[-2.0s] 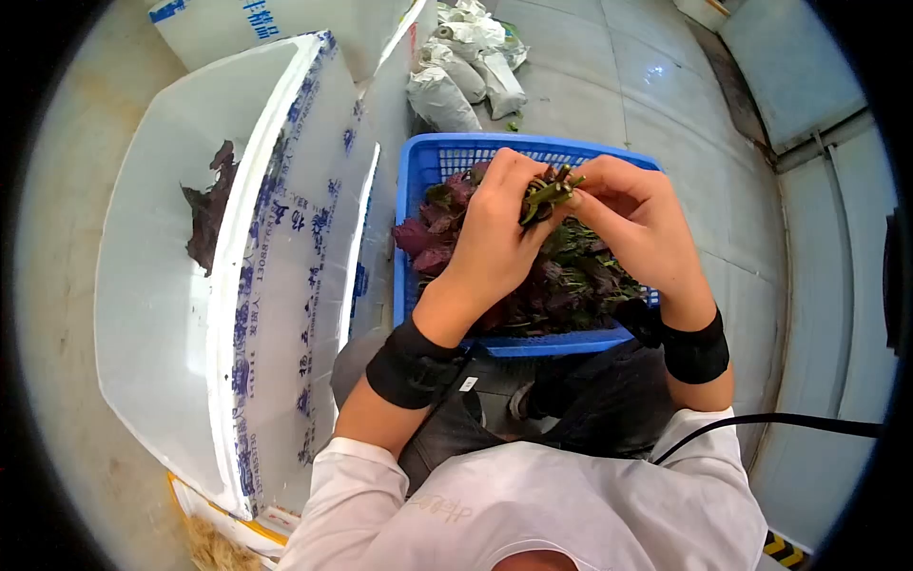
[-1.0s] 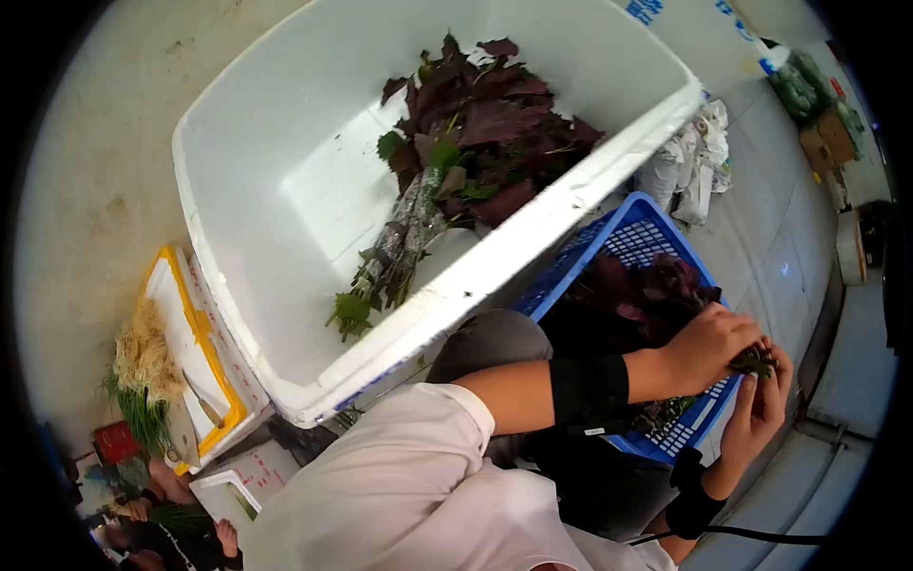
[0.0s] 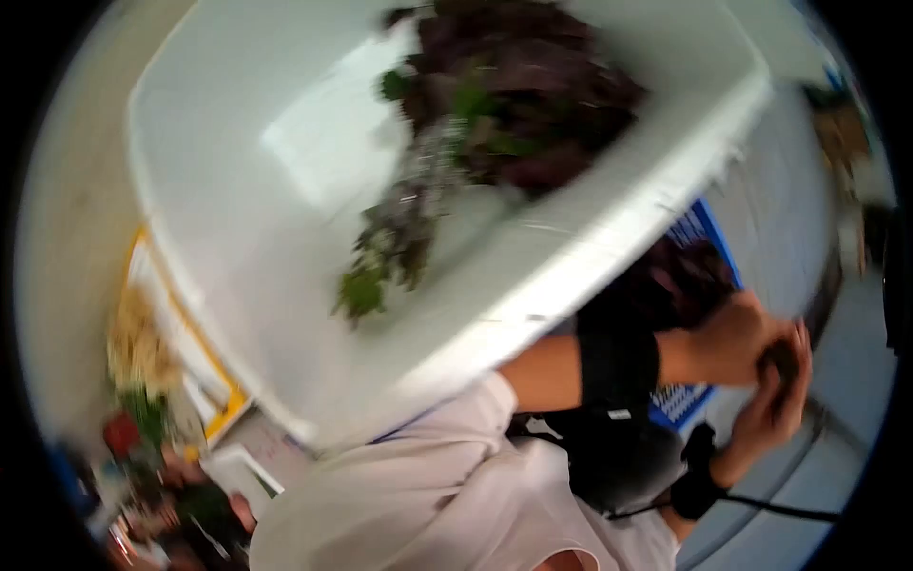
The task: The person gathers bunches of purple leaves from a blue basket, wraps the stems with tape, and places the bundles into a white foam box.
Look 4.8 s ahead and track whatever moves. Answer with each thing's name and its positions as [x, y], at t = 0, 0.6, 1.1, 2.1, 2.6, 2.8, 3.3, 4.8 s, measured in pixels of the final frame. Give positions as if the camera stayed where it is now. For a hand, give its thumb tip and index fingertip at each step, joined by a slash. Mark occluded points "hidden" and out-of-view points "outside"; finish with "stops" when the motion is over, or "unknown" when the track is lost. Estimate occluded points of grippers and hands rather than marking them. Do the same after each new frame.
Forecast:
bunch of purple leaves: [706, 293] [767, 363] [765, 356] [747, 334] [747, 334] [748, 334] [750, 360] [743, 343]
single purple leaf sprig: hidden hidden hidden [679, 314] [678, 319] [692, 324] [781, 406] hidden
left hand: [767, 362]/[781, 342] [765, 379]/[803, 319] [763, 361]/[793, 343] [771, 317]/[761, 303] [770, 316]/[764, 303] [774, 316]/[763, 311] [778, 346]/[773, 338] [782, 322]/[775, 306]
right hand: [776, 362]/[802, 336] [778, 365]/[799, 346] [782, 370]/[803, 345] [693, 350]/[696, 339] [694, 362]/[693, 354] [712, 363]/[716, 350] [812, 417]/[816, 408] [726, 368]/[726, 352]

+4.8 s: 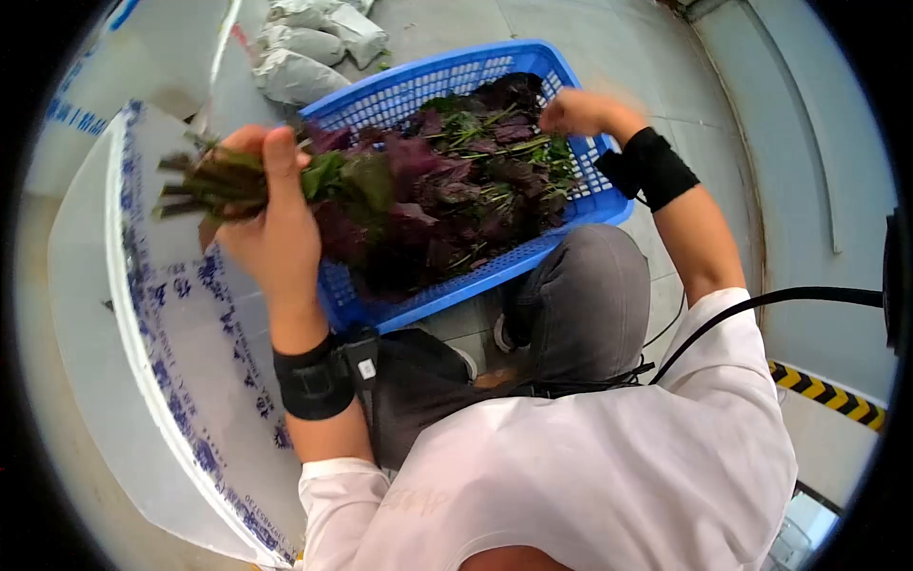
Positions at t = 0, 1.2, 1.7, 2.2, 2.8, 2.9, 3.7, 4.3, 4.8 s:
bunch of purple leaves: [325, 188] [376, 152] [334, 174] [341, 178] [360, 156] [347, 160] [376, 188] [365, 195] [400, 191]
roll of clear tape: hidden hidden [560, 182] [522, 114] [407, 204] [399, 155] [456, 126] [476, 154] [474, 136]
left hand: [297, 115]/[290, 121] [358, 121]/[338, 124] [219, 143]/[239, 140] [283, 104]/[296, 107] [398, 128]/[370, 95] [380, 121]/[349, 98] [422, 139]/[412, 115] [429, 195]/[436, 160] [431, 153]/[416, 125]
right hand: [551, 110]/[531, 103] [547, 178]/[550, 179] [563, 186]/[569, 175] [564, 115]/[517, 93] [397, 221]/[414, 191] [411, 160]/[399, 156] [482, 99]/[422, 97] [464, 92]/[439, 129] [483, 59]/[436, 118]

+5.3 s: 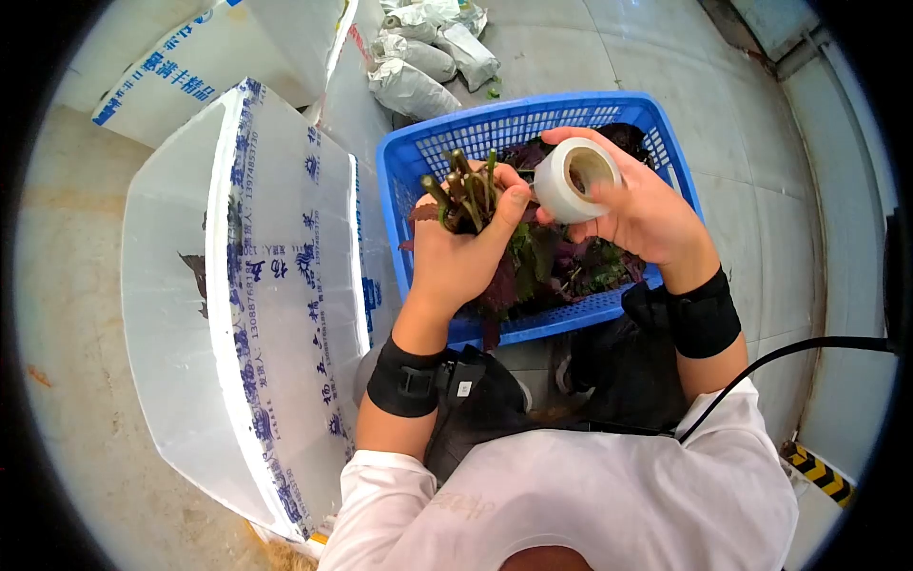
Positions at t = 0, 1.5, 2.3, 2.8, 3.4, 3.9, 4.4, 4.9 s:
bunch of purple leaves: [492, 228] [533, 287] [353, 294] [503, 198] [517, 193] [539, 200] [552, 191] [573, 199]
roll of clear tape: [576, 180] [619, 176] [620, 155] [602, 168] [575, 145] [587, 142] [617, 120] [638, 138]
left hand: [526, 186]/[518, 180] [485, 486]/[592, 228] [263, 419]/[187, 164] [532, 138]/[511, 125] [482, 102]/[549, 114] [521, 156]/[531, 107] [534, 150]/[551, 90] [559, 160]/[593, 109]
right hand: [590, 140]/[542, 144] [606, 144]/[588, 131] [616, 132]/[601, 115] [570, 181]/[554, 135] [521, 154]/[559, 107] [520, 147]/[572, 110] [560, 154]/[586, 89] [587, 187]/[578, 130]

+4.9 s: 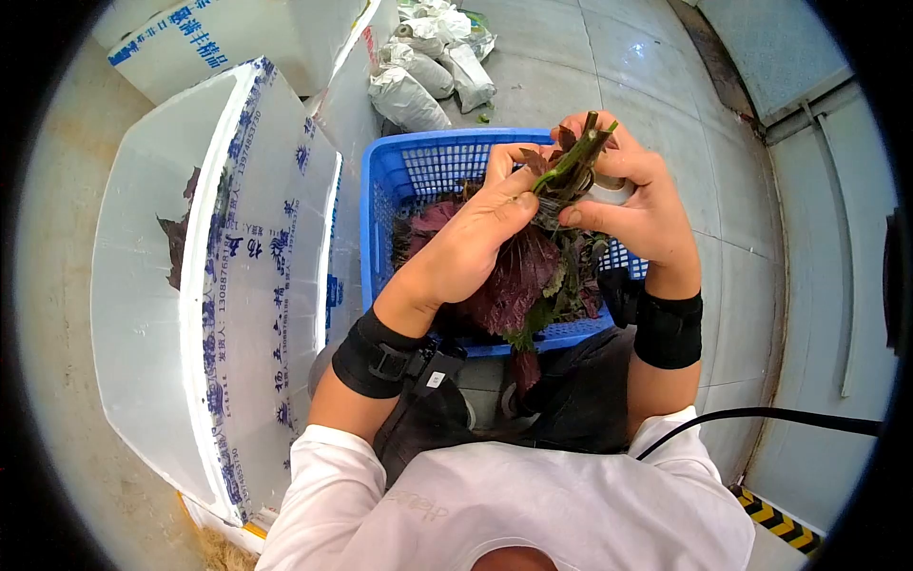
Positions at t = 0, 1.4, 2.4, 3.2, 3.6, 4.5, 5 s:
bunch of purple leaves: [542, 228] [538, 222] [537, 221] [537, 214] [545, 218] [545, 206] [540, 224]
roll of clear tape: [609, 183] [607, 177] [607, 177] [604, 160] [610, 166] [605, 171] [606, 178]
left hand: [535, 192]/[574, 152] [518, 163]/[505, 163] [517, 172]/[518, 167] [540, 191]/[539, 159] [544, 189]/[545, 175] [553, 213]/[541, 162] [547, 218]/[542, 167]
right hand: [556, 220]/[557, 169] [550, 205]/[563, 164] [553, 201]/[557, 153] [549, 182]/[563, 144] [568, 198]/[573, 135] [557, 193]/[567, 136] [565, 210]/[565, 140]

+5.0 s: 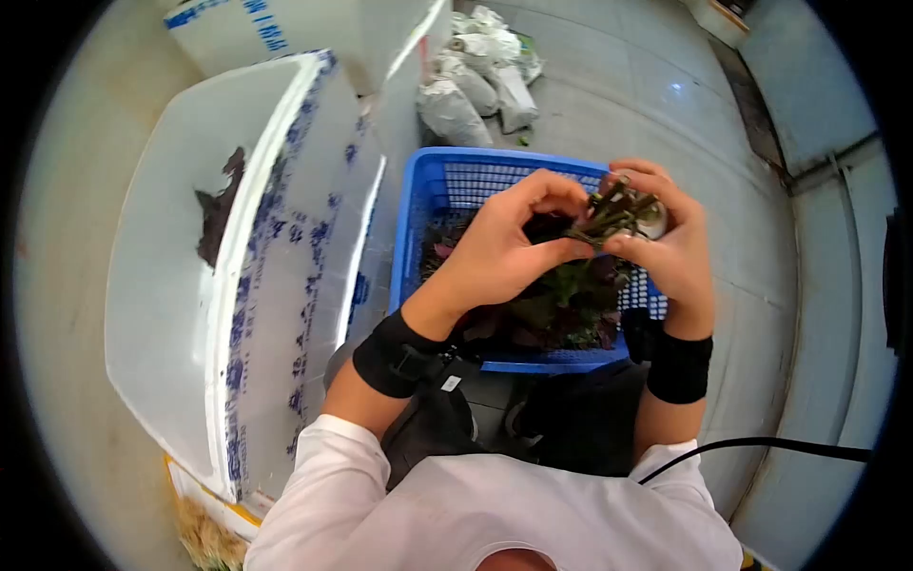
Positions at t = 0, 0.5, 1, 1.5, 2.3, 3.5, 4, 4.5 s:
bunch of purple leaves: [582, 250] [588, 250] [582, 241] [565, 246] [563, 258] [572, 240] [582, 228] [594, 212]
roll of clear tape: [645, 216] [631, 208] [642, 206] [634, 203] [621, 215] [638, 201] [637, 201] [645, 187]
left hand: [590, 246]/[591, 198] [577, 251]/[584, 218] [580, 246]/[601, 201] [578, 227]/[576, 194] [568, 249]/[573, 210] [571, 234]/[584, 205] [584, 243]/[630, 207] [589, 262]/[607, 182]
right hand: [605, 241]/[612, 176] [601, 238]/[615, 175] [616, 235]/[622, 172] [602, 235]/[616, 170] [589, 235]/[607, 170] [599, 230]/[630, 159] [604, 229]/[607, 211] [606, 228]/[616, 194]

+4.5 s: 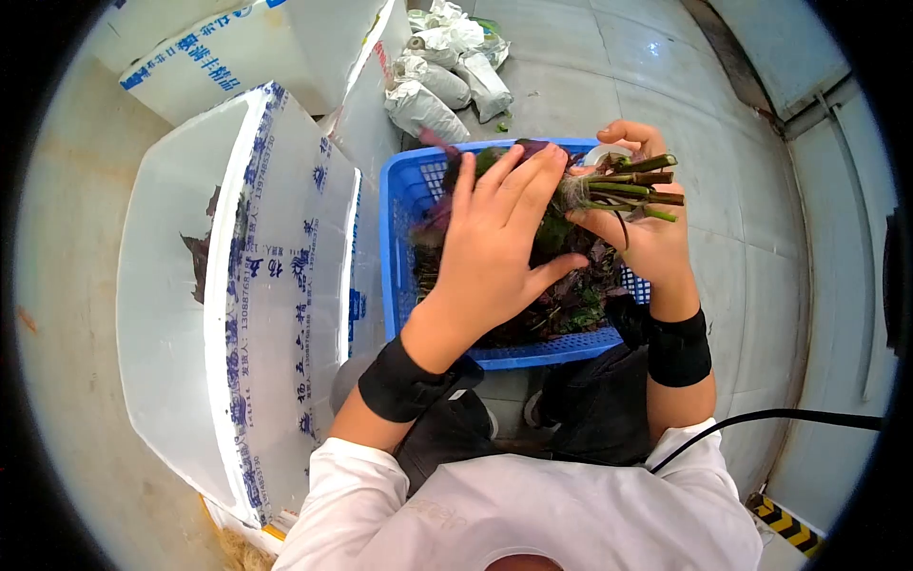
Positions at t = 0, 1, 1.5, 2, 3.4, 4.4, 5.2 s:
bunch of purple leaves: [556, 200] [529, 223] [539, 230] [546, 266] [520, 225] [562, 260] [557, 243]
roll of clear tape: [609, 163] [599, 200] [602, 191] [594, 198] [595, 180] [584, 187] [620, 219]
left hand: [562, 254]/[562, 166] [554, 237]/[540, 188] [556, 249]/[553, 193] [553, 289]/[567, 240] [548, 238]/[539, 182] [555, 290]/[549, 205] [558, 262]/[551, 182]
right hand: [574, 215]/[577, 177] [554, 222]/[555, 188] [564, 218]/[569, 167] [578, 240]/[556, 215] [555, 207]/[566, 163] [591, 245]/[579, 184] [600, 211]/[594, 181]

